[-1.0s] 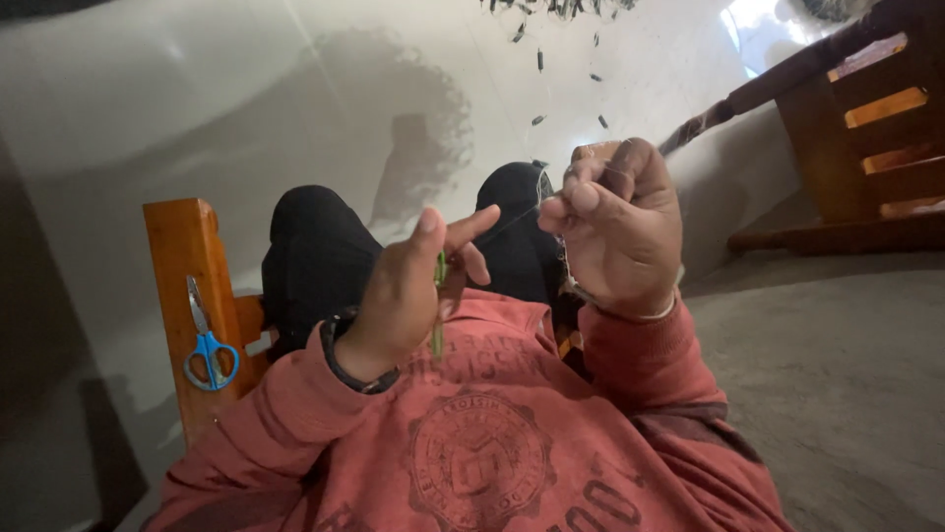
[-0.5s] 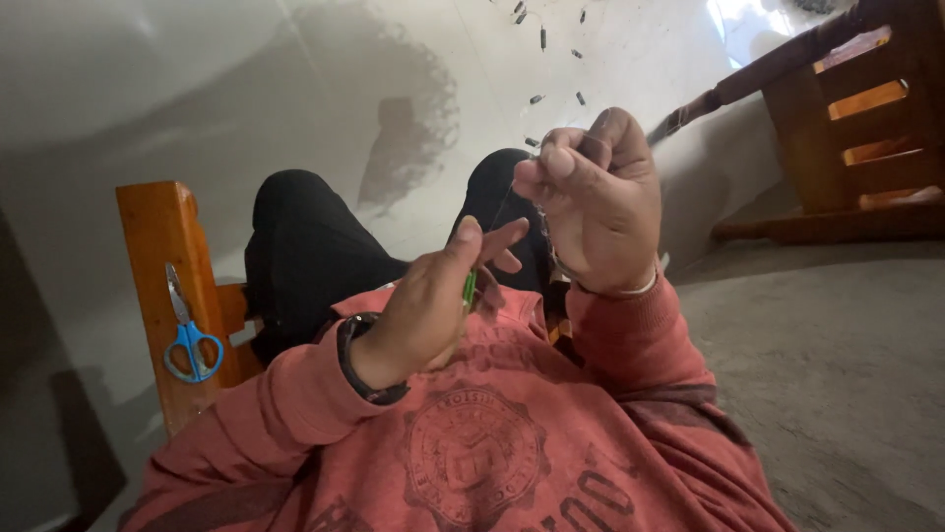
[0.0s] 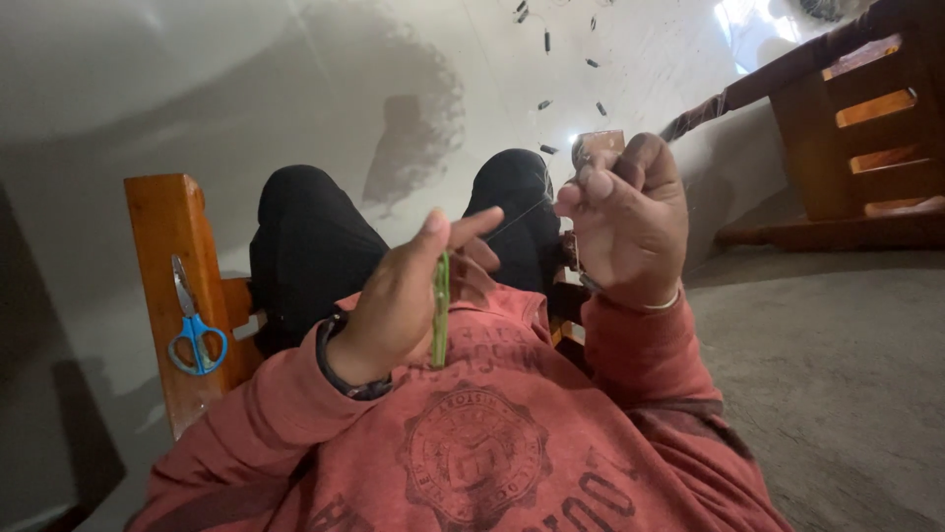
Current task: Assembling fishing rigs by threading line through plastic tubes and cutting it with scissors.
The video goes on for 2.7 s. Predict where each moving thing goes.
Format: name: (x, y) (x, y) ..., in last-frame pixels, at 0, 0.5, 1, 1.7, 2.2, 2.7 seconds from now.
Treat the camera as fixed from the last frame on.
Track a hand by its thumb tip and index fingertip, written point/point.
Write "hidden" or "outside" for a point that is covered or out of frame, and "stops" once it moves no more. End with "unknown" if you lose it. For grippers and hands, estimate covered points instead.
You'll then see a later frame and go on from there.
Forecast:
green plastic netting needle: (440, 307) (440, 307) (451, 316) (475, 323) (473, 312) (264, 179)
thin clear fishing line and netting: (551, 197) (572, 198) (572, 196) (564, 190) (573, 184) (634, 198)
left hand: (432, 215)/(489, 214) (463, 226)/(477, 234) (472, 231)/(437, 286) (494, 255)/(484, 295) (485, 221)/(497, 261) (105, 134)/(163, 130)
right hand: (600, 176)/(635, 182) (618, 181)/(656, 186) (618, 171)/(655, 168) (608, 155)/(641, 159) (613, 158)/(649, 168) (686, 196)/(705, 188)

